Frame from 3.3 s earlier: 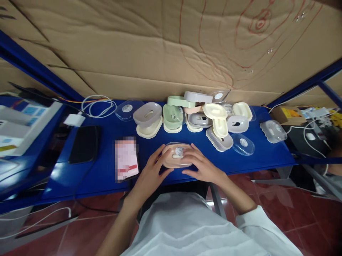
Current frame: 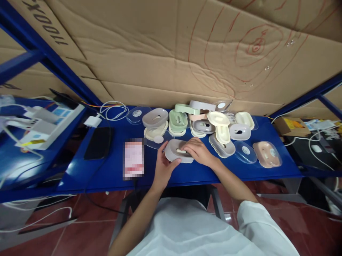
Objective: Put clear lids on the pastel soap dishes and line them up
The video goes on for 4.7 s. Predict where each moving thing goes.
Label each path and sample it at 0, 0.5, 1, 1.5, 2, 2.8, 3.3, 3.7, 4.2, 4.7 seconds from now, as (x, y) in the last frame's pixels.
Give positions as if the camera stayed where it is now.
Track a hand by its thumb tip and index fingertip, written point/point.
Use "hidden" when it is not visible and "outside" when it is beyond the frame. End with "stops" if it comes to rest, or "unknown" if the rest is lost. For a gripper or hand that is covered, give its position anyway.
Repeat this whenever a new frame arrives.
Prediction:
grey slotted soap dish: (178, 151) (174, 131) (158, 112) stops
cream soap dish base: hidden (176, 151) (177, 157) (184, 164) (183, 166) hidden hidden hidden hidden hidden
clear lid: (156, 140) (156, 140) (156, 140) (156, 140) (156, 140) (161, 141) (189, 152) (186, 159) (184, 158) (184, 161)
lavender slotted soap dish: (222, 146) (222, 146) (222, 146) (218, 145) (194, 152) (184, 161) (185, 162) (184, 164) stops
left hand: (180, 158)/(166, 142) (178, 159)/(163, 144) (177, 168)/(178, 157) (179, 175)/(181, 174) (178, 175)/(180, 161) (161, 153)/(166, 152) (172, 169)/(168, 159) (178, 174)/(181, 158) (177, 176)/(178, 161) (178, 176)/(177, 162)
right hand: (184, 150)/(179, 150) (180, 138)/(175, 134) (187, 160)/(179, 155) (222, 151)/(222, 146) (202, 169)/(194, 167) (191, 178)/(185, 172) (189, 176)/(190, 157) (191, 176)/(184, 163) (189, 178)/(181, 167) (187, 181)/(181, 169)

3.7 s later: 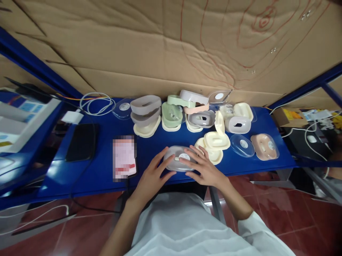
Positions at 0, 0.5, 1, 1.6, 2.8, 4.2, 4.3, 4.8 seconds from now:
clear lid: (180, 158) (178, 158) (179, 160) (184, 159) (286, 146) stops
lavender slotted soap dish: (179, 161) (177, 161) (179, 163) (183, 162) (285, 147) stops
cream soap dish base: (211, 153) (211, 153) (211, 153) (211, 153) (204, 149) (178, 167) hidden hidden
lavender slotted soap dish: (239, 124) (239, 124) (239, 124) (239, 124) (239, 124) (185, 154) (183, 155) (179, 157)
left hand: (173, 171)/(175, 155) (173, 173)/(172, 158) (173, 173)/(172, 158) (173, 173)/(171, 156) (185, 170)/(192, 159) (173, 171)/(179, 162) (171, 170)/(176, 164) (172, 170)/(174, 167)
right hand: (187, 172)/(179, 160) (186, 174)/(176, 164) (183, 177)/(176, 166) (187, 174)/(185, 160) (207, 166)/(203, 159) (185, 169)/(177, 164) (184, 170)/(179, 162) (186, 157)/(182, 148)

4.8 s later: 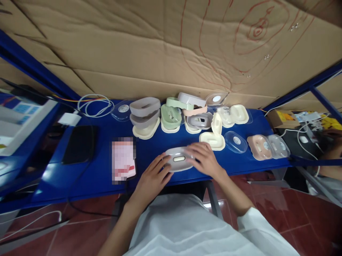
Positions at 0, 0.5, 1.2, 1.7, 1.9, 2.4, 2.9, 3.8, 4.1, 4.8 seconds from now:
lavender slotted soap dish: (178, 159) (177, 160) (166, 165) (169, 164) (170, 163) (203, 149) (259, 120) stops
clear lid: (173, 115) (171, 115) (170, 159) (170, 160) (171, 160) (205, 145) (259, 118) stops
green slotted soap dish: (171, 118) (171, 118) (171, 118) (171, 118) (171, 118) (171, 118) (171, 118) (179, 147) (184, 154) (170, 152)
cream soap dish base: (213, 141) (213, 141) (213, 141) (213, 141) (213, 141) (213, 141) (213, 141) (213, 141) (213, 141) (197, 147)
left hand: (171, 172)/(173, 169) (170, 177)/(172, 169) (164, 174)/(157, 158) (165, 175)/(165, 163) (165, 175)/(166, 164) (172, 177)/(172, 163) (171, 171)/(175, 164) (175, 163)/(176, 160) (176, 170)/(179, 160) (163, 167)/(165, 163)
right hand: (185, 158)/(181, 149) (175, 125)/(180, 116) (190, 171)/(183, 164) (182, 173)/(173, 167) (183, 173)/(174, 169) (208, 161)/(211, 146) (255, 113)/(265, 117) (184, 159)/(178, 150) (185, 170)/(181, 161) (194, 160)/(198, 144)

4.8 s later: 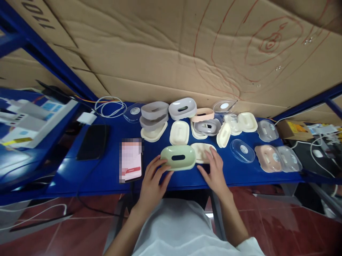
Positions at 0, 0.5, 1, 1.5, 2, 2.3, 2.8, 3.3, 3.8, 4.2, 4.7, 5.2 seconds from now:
pink soap dish with clear lid: (268, 159) (268, 159) (268, 159) (268, 159) (268, 159) (268, 159) (268, 159) (268, 159) (265, 152) (267, 147) (278, 152) (278, 152)
green slotted soap dish: (178, 157) (190, 151) (184, 163) (186, 168) (183, 169) (183, 170) (184, 169) (183, 168) (188, 168) (190, 168) (250, 147) (276, 143)
cream soap dish base: (203, 153) (190, 164) hidden hidden hidden hidden hidden hidden hidden hidden hidden hidden
clear lid: (243, 151) (243, 151) (243, 150) (209, 162) (185, 166) (186, 167) (186, 167) (185, 166) (189, 166) (191, 165) (252, 144) (278, 141)
left hand: (169, 171)/(171, 167) (183, 164)/(186, 159) (177, 175)/(180, 170) (176, 179)/(178, 163) (176, 179)/(178, 161) (177, 180)/(178, 162) (177, 180)/(177, 162) (177, 179)/(176, 162) (180, 178)/(178, 161) (182, 179)/(178, 161) (190, 182)/(191, 163) (177, 176)/(182, 167)
right hand: (199, 166)/(204, 151) (197, 170)/(196, 158) (227, 158)/(229, 148) (209, 174)/(209, 160) (187, 183)/(181, 170) (186, 184)/(181, 172) (187, 184)/(181, 172) (185, 185)/(179, 171) (257, 160)/(268, 153) (249, 156)/(263, 146) (243, 159)/(261, 147) (264, 147)/(293, 144)

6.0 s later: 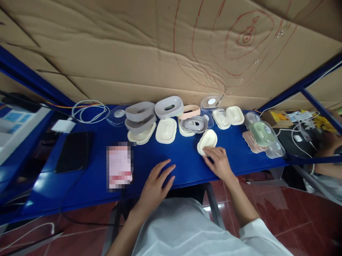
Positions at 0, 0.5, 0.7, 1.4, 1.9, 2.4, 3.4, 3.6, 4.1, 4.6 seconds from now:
cream soap dish base: (207, 142) (170, 165) (169, 165) (176, 164) hidden hidden hidden hidden hidden hidden
lavender slotted soap dish: (194, 124) (194, 124) (195, 135) (205, 150) (171, 163) (174, 163) (178, 164) (181, 165) (230, 138) (230, 138)
clear lid: hidden hidden (206, 119) (206, 119) (206, 119) (206, 119) (179, 161) (182, 162) (231, 136) (231, 136)
cream soap dish base: (185, 132) (185, 132) (185, 132) (185, 132) (185, 132) (185, 132) (185, 132) (185, 132) (189, 133) (179, 167)
left hand: (172, 177)/(176, 166) (172, 178)/(178, 171) (166, 176)/(169, 164) (166, 177)/(171, 165) (163, 177)/(168, 169) (167, 178)/(172, 169) (171, 175)/(168, 157) (172, 177)/(168, 159) (170, 177)/(172, 163) (170, 176)/(177, 170)
right hand: (204, 156)/(201, 151) (202, 136)/(196, 129) (202, 144)/(198, 141) (205, 165)/(203, 155) (180, 175)/(171, 167) (196, 147)/(193, 137) (183, 175)/(178, 163) (188, 176)/(184, 164) (196, 151)/(196, 136) (199, 142)/(190, 136)

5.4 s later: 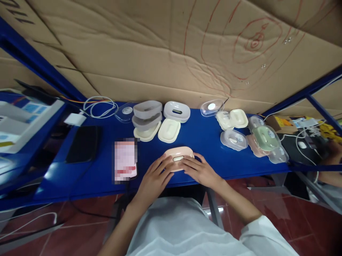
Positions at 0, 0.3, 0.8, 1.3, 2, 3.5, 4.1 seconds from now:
pink slotted soap dish: (178, 158) (176, 162) (173, 164) (177, 163) (181, 161) (205, 118) (205, 118)
clear lid: (212, 107) (211, 108) (194, 140) (190, 149) (182, 158) (206, 115) (206, 115)
lavender slotted soap dish: (177, 112) (177, 112) (177, 112) (177, 112) (177, 112) (171, 156) (170, 165)
left hand: (171, 173)/(177, 165) (171, 176)/(176, 167) (168, 178)/(172, 171) (170, 176)/(171, 161) (172, 175)/(173, 160) (165, 172)/(171, 161) (169, 174)/(172, 166)
right hand: (187, 170)/(180, 166) (200, 116)/(203, 115) (211, 139)/(207, 136) (199, 162)/(194, 152) (194, 171)/(185, 168) (179, 170)/(170, 164) (122, 119)/(114, 114)

